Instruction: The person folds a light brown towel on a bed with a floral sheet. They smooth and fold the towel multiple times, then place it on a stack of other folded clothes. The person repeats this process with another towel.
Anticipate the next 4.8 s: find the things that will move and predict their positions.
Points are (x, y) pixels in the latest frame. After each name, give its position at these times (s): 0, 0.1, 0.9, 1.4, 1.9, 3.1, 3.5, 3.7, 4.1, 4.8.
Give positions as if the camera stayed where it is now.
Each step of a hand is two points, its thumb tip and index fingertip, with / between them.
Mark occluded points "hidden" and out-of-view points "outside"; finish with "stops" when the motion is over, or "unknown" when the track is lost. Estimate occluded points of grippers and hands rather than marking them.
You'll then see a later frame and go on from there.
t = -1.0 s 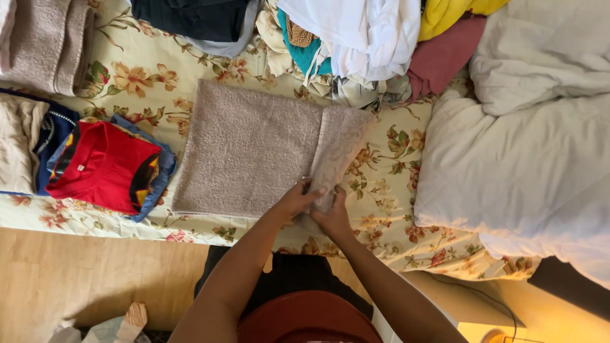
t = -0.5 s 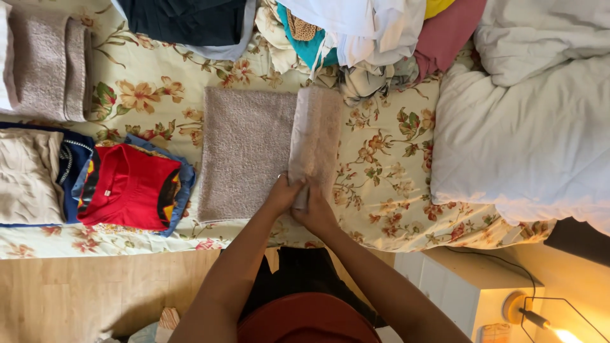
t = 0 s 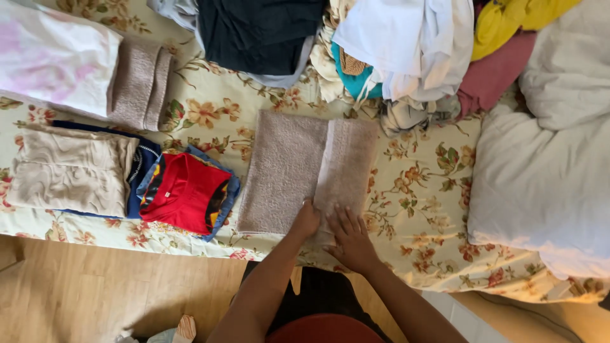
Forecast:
light brown towel: (307, 176) (305, 175) (302, 169) (302, 174) (303, 174) (302, 156) (308, 147) (307, 150) (307, 166) (335, 242)
left hand: (319, 208)/(314, 202) (327, 206)/(314, 202) (318, 211)/(311, 199) (310, 219)/(305, 208) (310, 219)/(305, 210) (287, 173)/(292, 175) (296, 193)/(277, 187) (294, 190)/(274, 189) (302, 200)/(287, 202) (300, 238)/(318, 226)
right hand: (325, 246)/(326, 214) (327, 240)/(330, 207) (329, 156)/(326, 130) (363, 137)/(364, 131) (350, 195)/(354, 191) (308, 215)/(305, 192) (307, 205)/(301, 178) (312, 203)/(331, 176) (317, 199)/(326, 187) (365, 279)/(360, 246)

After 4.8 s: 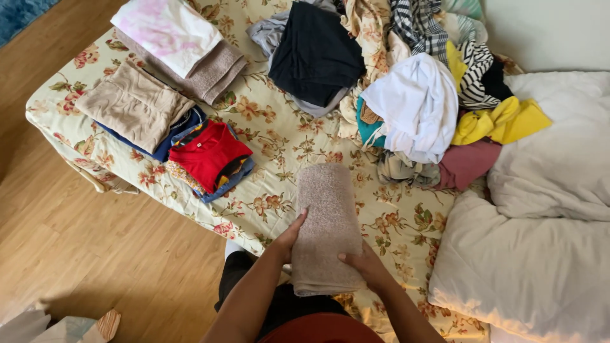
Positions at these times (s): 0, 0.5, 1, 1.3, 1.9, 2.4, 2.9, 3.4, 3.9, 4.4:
light brown towel: (326, 229) (322, 195) (276, 152) (269, 150) (295, 144) (268, 121) (265, 115) (267, 104) (291, 122) (286, 74)
folded white and pink tie-dye cloth: (167, 32) (167, 32) (167, 32) (167, 32) (167, 32) (167, 32) (167, 32) (167, 32) (167, 32) outside
left hand: (303, 210)/(312, 222) (302, 185)/(303, 186) (261, 142)/(256, 138) (241, 130)/(247, 148) (271, 128)/(275, 137) (252, 117)/(251, 120) (225, 100)/(236, 106) (236, 95)/(244, 99) (230, 88)/(204, 88) (194, 35)/(188, 47)
right hand: (343, 257)/(343, 241) (358, 237)/(356, 220) (300, 168)/(311, 156) (287, 166)/(303, 141) (330, 164)/(338, 150) (306, 163)/(320, 159) (301, 150)/(327, 139) (318, 136)/(310, 140) (319, 142)/(327, 148) (313, 87)/(330, 84)

